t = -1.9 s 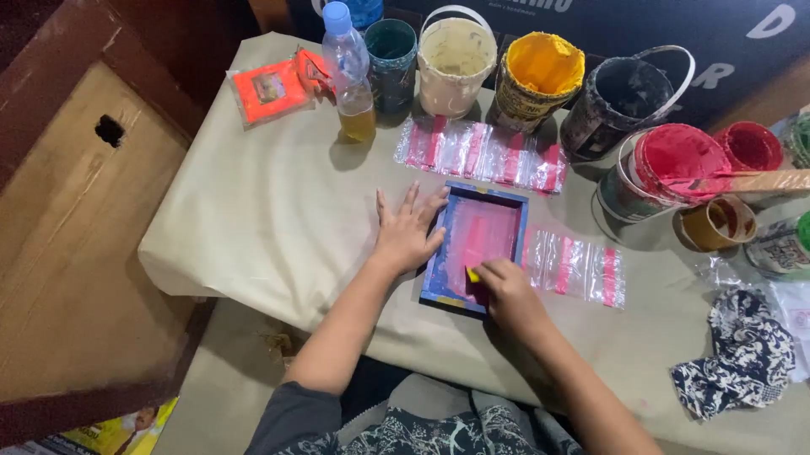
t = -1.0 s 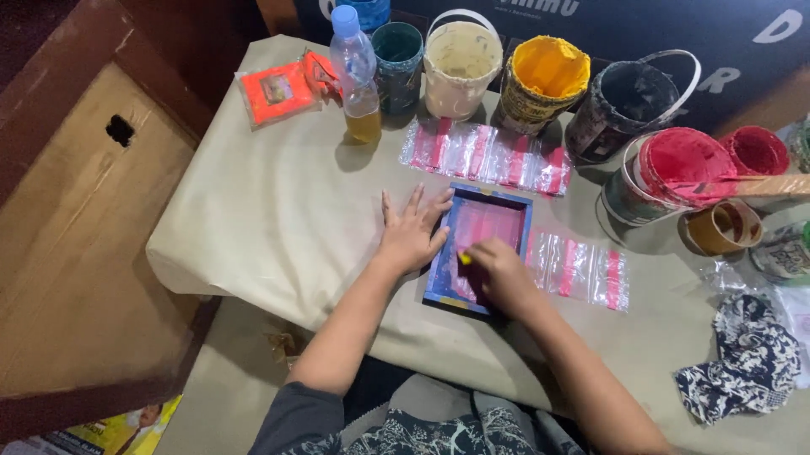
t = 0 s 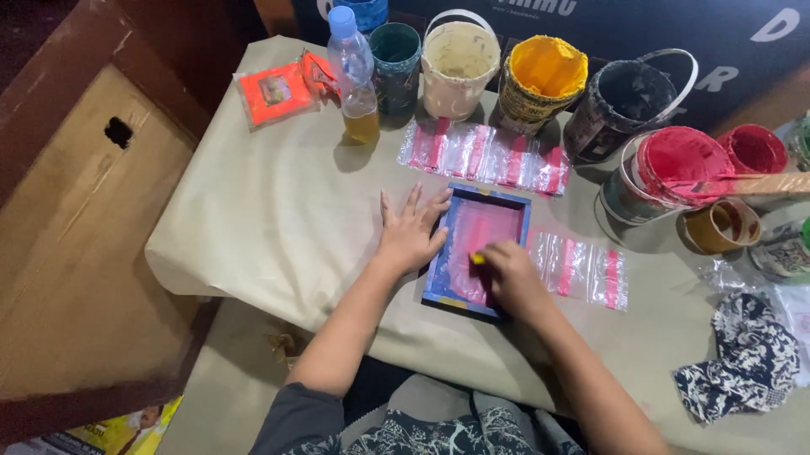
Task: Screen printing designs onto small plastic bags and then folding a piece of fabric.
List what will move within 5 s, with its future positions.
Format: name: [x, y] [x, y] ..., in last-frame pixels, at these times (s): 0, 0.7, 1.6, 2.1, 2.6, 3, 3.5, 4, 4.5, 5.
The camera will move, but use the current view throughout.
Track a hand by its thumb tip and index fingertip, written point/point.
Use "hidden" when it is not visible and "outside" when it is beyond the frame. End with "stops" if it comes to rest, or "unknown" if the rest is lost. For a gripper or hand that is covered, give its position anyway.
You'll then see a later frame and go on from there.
small yellow squeegee: [477, 262] [505, 207] [488, 293] [475, 245] [495, 242] [491, 229] [481, 284] [479, 219] [470, 286] [474, 210]
left hand: [446, 231]/[448, 207] [456, 206]/[451, 200] [452, 204]/[447, 205] [454, 202]/[447, 206] [453, 203]/[447, 205] [451, 202]/[451, 192] stops
right hand: [489, 268]/[473, 254] [517, 211]/[509, 207] [502, 300]/[491, 289] [479, 256]/[475, 243] [506, 252]/[499, 241] [497, 232]/[488, 226] [497, 291]/[482, 281] [487, 219]/[477, 215] [487, 294]/[468, 283] [483, 213]/[474, 205]

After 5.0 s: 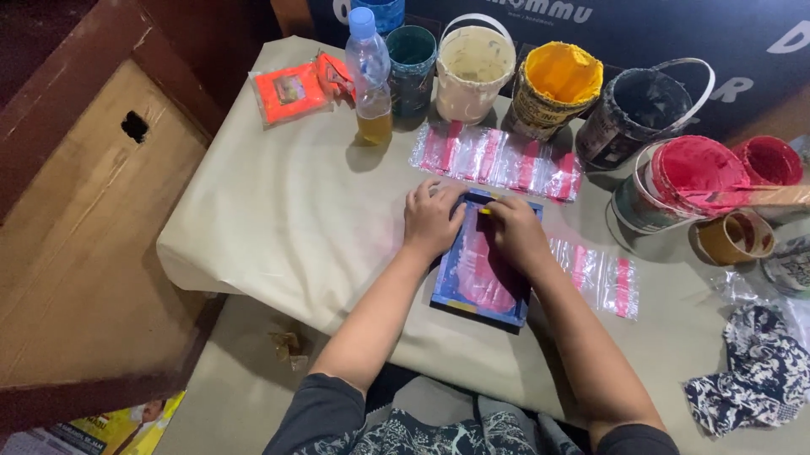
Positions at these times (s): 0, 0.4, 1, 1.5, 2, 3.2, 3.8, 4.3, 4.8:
small yellow squeegee: [485, 215] [471, 282] [500, 214] [481, 291] [513, 217] [518, 213] [500, 292] [480, 277] [481, 253]
right hand: [494, 218]/[485, 210] [490, 292]/[470, 277] [510, 216]/[500, 210] [498, 299]/[480, 284] [525, 220]/[517, 216] [526, 216]/[525, 210] [513, 301]/[506, 291] [483, 279]/[486, 282] [486, 261]/[483, 251]

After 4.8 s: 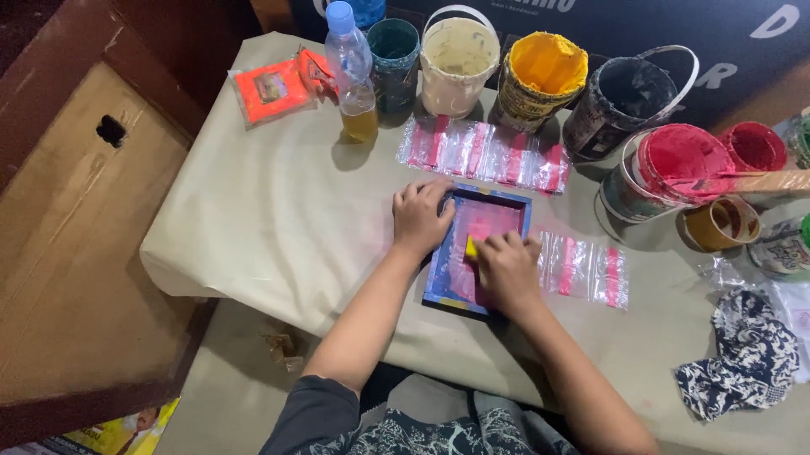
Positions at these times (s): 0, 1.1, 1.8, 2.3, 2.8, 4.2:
small yellow squeegee: [472, 249] [477, 290] [471, 247] [479, 244] [462, 267] [480, 274]
right hand: [478, 257]/[475, 247] [492, 296]/[480, 285] [479, 252]/[469, 244] [492, 252]/[481, 238] [484, 288]/[460, 257] [492, 283]/[481, 271]

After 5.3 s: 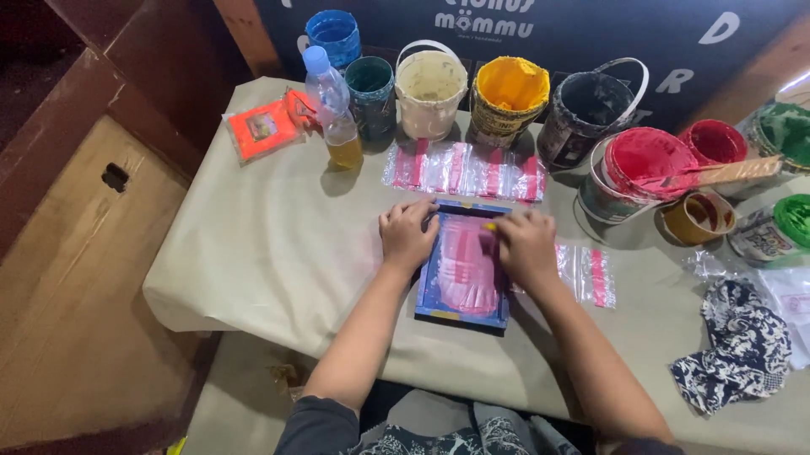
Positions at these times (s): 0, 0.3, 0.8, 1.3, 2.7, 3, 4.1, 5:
small yellow squeegee: [490, 230] [486, 239] [478, 288] [467, 233] [455, 305] [478, 221] [485, 220] [480, 231]
right hand: [500, 235]/[492, 228] [493, 244]/[487, 240] [491, 297]/[482, 288] [475, 240]/[470, 230] [470, 307]/[456, 300] [489, 222]/[482, 221] [496, 220]/[491, 219] [484, 232]/[483, 226]

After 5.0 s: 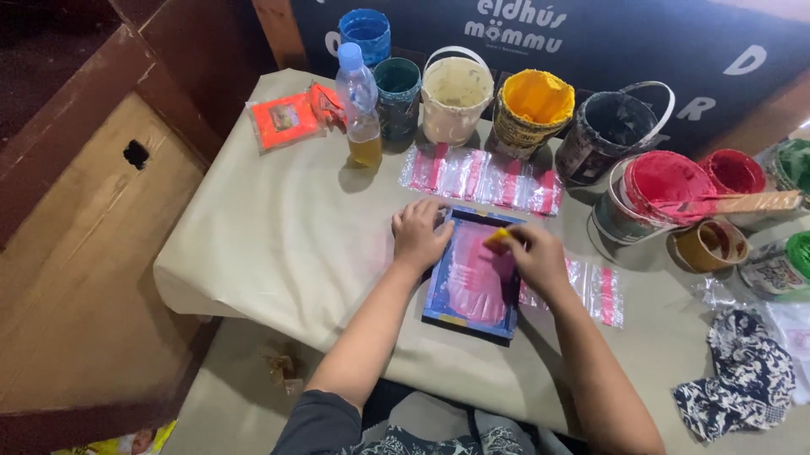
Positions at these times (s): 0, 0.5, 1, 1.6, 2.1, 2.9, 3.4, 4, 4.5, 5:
blue screen printing frame: [476, 273] [476, 273] [474, 274] [473, 272] [477, 270] [478, 271] [478, 272] [478, 272] [475, 272] [462, 257]
small yellow squeegee: [497, 239] [487, 214] stops
left hand: [451, 224]/[448, 208] [451, 225]/[436, 227] [453, 244]/[432, 251] [453, 240]/[433, 250] [453, 239]/[432, 250] [453, 237]/[431, 251] [454, 239]/[432, 251] [452, 239]/[431, 251] [451, 236]/[430, 249] [434, 221]/[419, 234]
right hand: [499, 241]/[498, 234] [494, 209]/[493, 204] [553, 263]/[550, 259] [543, 269]/[547, 267] [542, 268]/[544, 266] [542, 269]/[544, 267] [541, 270]/[544, 267] [541, 270]/[545, 268] [547, 261]/[542, 257] [516, 255]/[509, 248]

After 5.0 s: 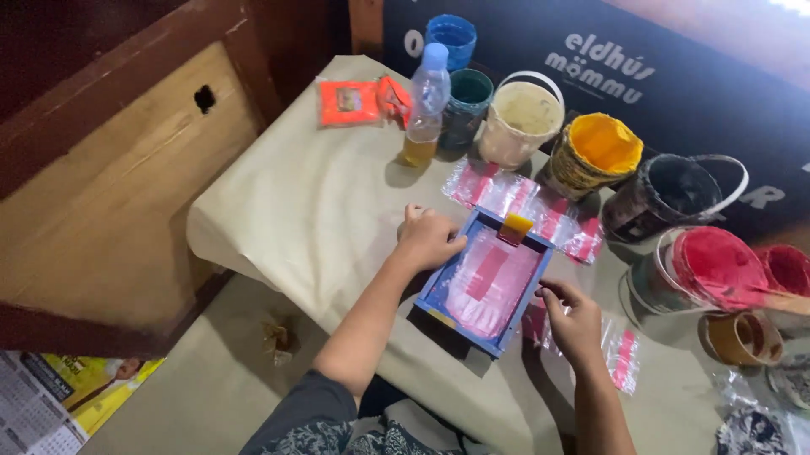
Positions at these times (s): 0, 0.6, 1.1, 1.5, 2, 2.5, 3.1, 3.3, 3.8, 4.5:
blue screen printing frame: [483, 279] [392, 240] [381, 220] [379, 219] [365, 211] stops
strip of clear plastic bags with pink stripes: [544, 326] [544, 326] [544, 326] [544, 326] [549, 317] [553, 318] [540, 256] [534, 225] [533, 204] [531, 206]
left hand: [468, 236]/[449, 245] [377, 199]/[365, 209] [364, 183]/[353, 193] [359, 173]/[350, 175] [475, 259]/[478, 255] [478, 260]/[482, 259] [464, 204]/[466, 204] [459, 174]/[460, 175] [463, 161]/[470, 159] [468, 162]/[471, 163]
right hand: [542, 292]/[536, 283] [445, 256]/[439, 243] [430, 239]/[427, 224] [452, 248]/[447, 236] [635, 326]/[632, 313] [647, 345]/[647, 335] [636, 294]/[634, 289] [619, 262]/[620, 258] [607, 235]/[609, 229] [600, 238]/[608, 229]

